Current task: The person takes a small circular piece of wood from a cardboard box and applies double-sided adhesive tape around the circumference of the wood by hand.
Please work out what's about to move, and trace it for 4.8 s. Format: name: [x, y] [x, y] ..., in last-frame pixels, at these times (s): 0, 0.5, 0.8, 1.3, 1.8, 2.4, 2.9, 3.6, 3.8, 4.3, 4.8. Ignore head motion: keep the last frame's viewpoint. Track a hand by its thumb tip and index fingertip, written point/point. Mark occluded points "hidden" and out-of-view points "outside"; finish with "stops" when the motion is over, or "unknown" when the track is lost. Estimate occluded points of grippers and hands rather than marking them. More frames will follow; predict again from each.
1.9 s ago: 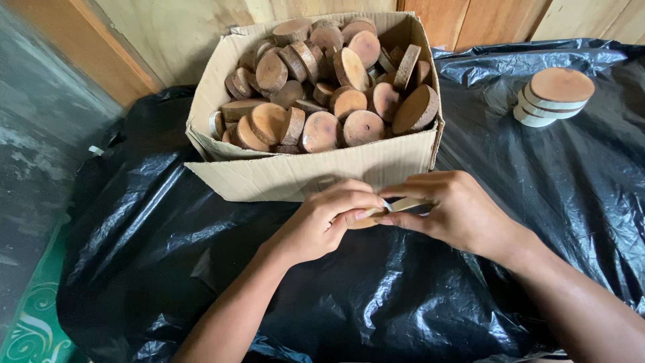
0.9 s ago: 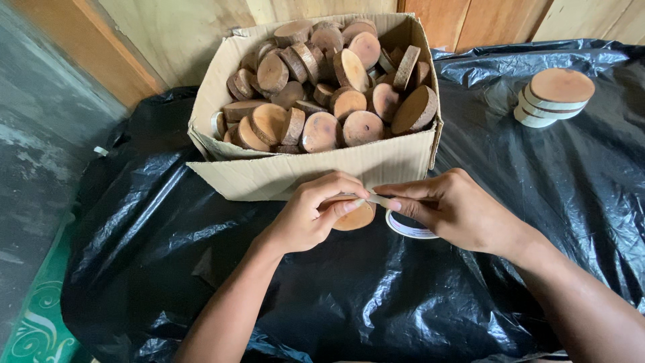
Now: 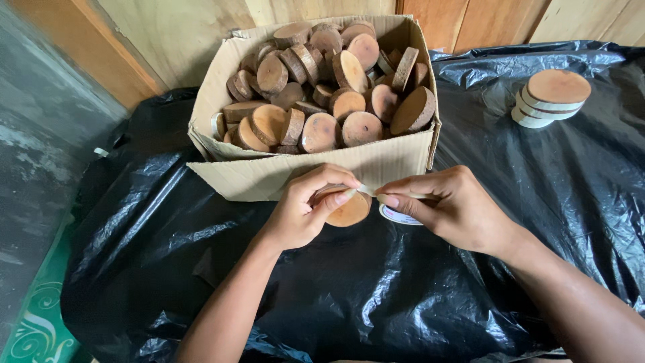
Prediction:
left hand: [349, 194]/[358, 187] [349, 194]/[358, 187] [349, 195]/[358, 188] [349, 194]/[358, 187] [354, 194]/[363, 189] [366, 208]/[374, 198] [365, 206]/[380, 203] [355, 197]/[370, 193] [354, 196]/[369, 191] [352, 193]/[366, 190] [349, 190]/[359, 185]
right hand: [387, 206]/[376, 199] [387, 210]/[375, 200] [385, 211]/[373, 201] [385, 212]/[373, 203] [384, 207]/[372, 197] [379, 219]/[377, 200] [378, 218]/[368, 195] [380, 202]/[364, 193] [382, 200]/[366, 194] [379, 207]/[364, 188] [381, 203]/[364, 188]

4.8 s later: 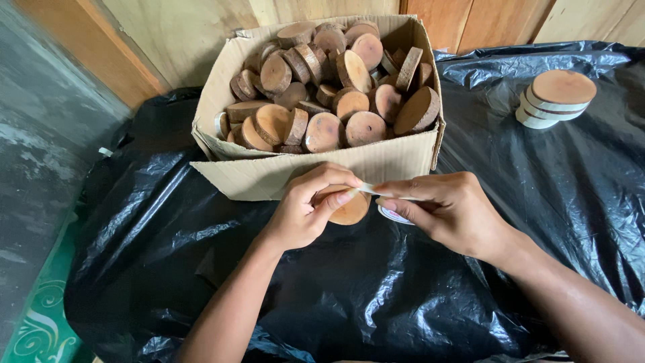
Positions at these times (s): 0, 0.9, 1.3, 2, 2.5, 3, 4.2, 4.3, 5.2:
left hand: [352, 190]/[362, 185] [353, 192]/[362, 186] [353, 191]/[362, 186] [353, 192]/[362, 186] [351, 192]/[362, 186] [361, 200]/[370, 190] [359, 198]/[367, 192] [357, 195]/[365, 189] [352, 194]/[361, 187]
right hand: [384, 203]/[368, 188] [382, 205]/[367, 198] [384, 208]/[367, 199] [383, 207]/[366, 197] [381, 207]/[368, 197] [378, 220]/[377, 201] [380, 195]/[379, 199] [374, 201]/[364, 188] [389, 198]/[375, 197]

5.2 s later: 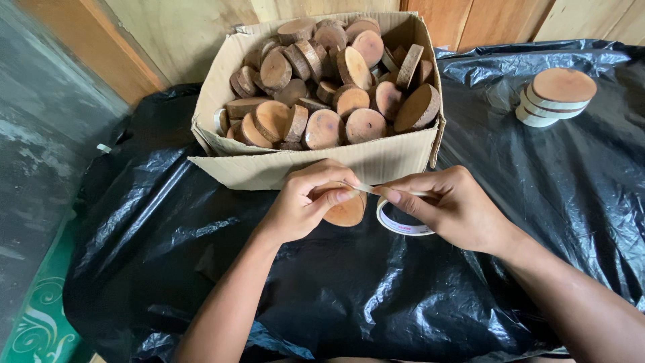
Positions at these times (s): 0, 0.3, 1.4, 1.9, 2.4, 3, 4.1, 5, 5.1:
round wooden slice: [343, 205] [343, 204] [344, 204] [344, 206] [351, 208] [355, 210] [351, 209] stops
left hand: [352, 192]/[361, 184] [354, 193]/[361, 184] [355, 193]/[362, 184] [356, 195]/[362, 185] [366, 203]/[363, 185] [367, 199]/[374, 193] [369, 207]/[372, 190] [365, 202]/[370, 195] [366, 200]/[372, 195]
right hand: [389, 195]/[375, 194] [389, 196]/[374, 195] [385, 201]/[368, 196] [386, 204]/[370, 200] [383, 212]/[371, 197] [384, 216]/[369, 197] [384, 215]/[367, 190] [385, 192]/[371, 191] [383, 197]/[367, 189]

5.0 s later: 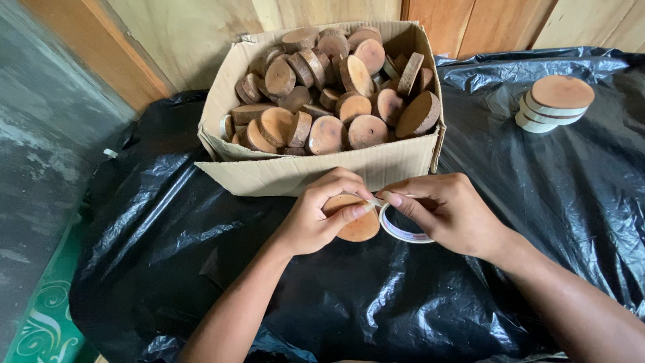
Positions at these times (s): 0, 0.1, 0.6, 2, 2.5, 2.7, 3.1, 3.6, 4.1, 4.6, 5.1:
left hand: [367, 205]/[372, 198] [368, 203]/[373, 198] [360, 197]/[366, 192] [358, 191]/[362, 188] [359, 192]/[363, 190] [358, 191]/[363, 189] [356, 191]/[363, 187] [354, 190]/[361, 188] [355, 191]/[362, 188] [358, 194]/[369, 188] [368, 203]/[372, 195]
right hand: [386, 196]/[373, 194] [385, 200]/[369, 193] [382, 201]/[368, 197] [383, 203]/[370, 204] [383, 200]/[369, 201] [383, 200]/[368, 200] [381, 209]/[368, 206] [384, 211]/[368, 204] [381, 217]/[371, 209] [381, 217]/[373, 208] [385, 223]/[378, 200]

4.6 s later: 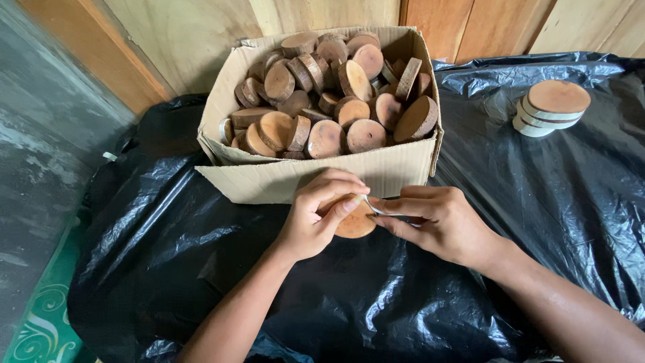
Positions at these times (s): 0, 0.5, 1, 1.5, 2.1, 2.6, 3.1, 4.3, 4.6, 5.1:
roll of double-sided tape: [402, 219] [404, 216] [401, 221] [405, 207] [403, 206] [405, 212] [405, 214] [408, 208] [408, 213] [408, 217]
left hand: [357, 198]/[368, 192] [367, 207]/[371, 199] [371, 232]/[380, 217] [370, 216]/[372, 200] [370, 213]/[373, 199] [369, 214]/[367, 205] [366, 214]/[373, 198] [368, 216]/[379, 200] [366, 212]/[376, 204] [362, 206]/[369, 198]
right hand: [380, 221]/[372, 212] [384, 227]/[377, 204] [380, 230]/[373, 213] [384, 222]/[377, 198] [376, 213]/[378, 202] [380, 207]/[378, 208] [382, 205]/[382, 203] [389, 203]/[387, 196] [386, 204]/[392, 203] [382, 210]/[369, 206]

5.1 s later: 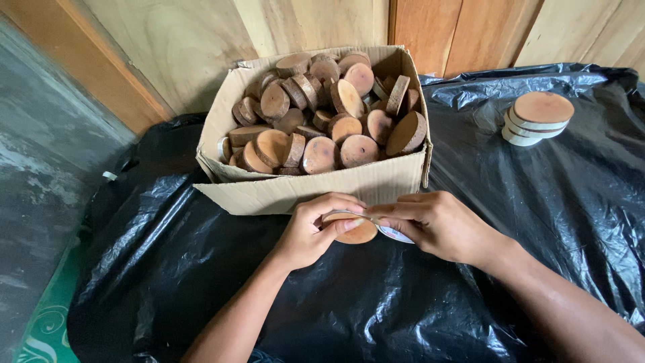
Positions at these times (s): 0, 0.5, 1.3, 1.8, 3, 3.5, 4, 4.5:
left hand: [358, 219]/[364, 211] [356, 218]/[361, 210] [355, 217]/[361, 211] [356, 220]/[360, 211] [359, 225]/[375, 222] [356, 221]/[364, 213] stops
right hand: [376, 222]/[363, 219] [380, 219]/[365, 213] [382, 221]/[362, 218] [381, 223]/[361, 218] [382, 232]/[371, 214] [378, 217]/[375, 213] [378, 222]/[364, 214] [378, 224]/[360, 217]

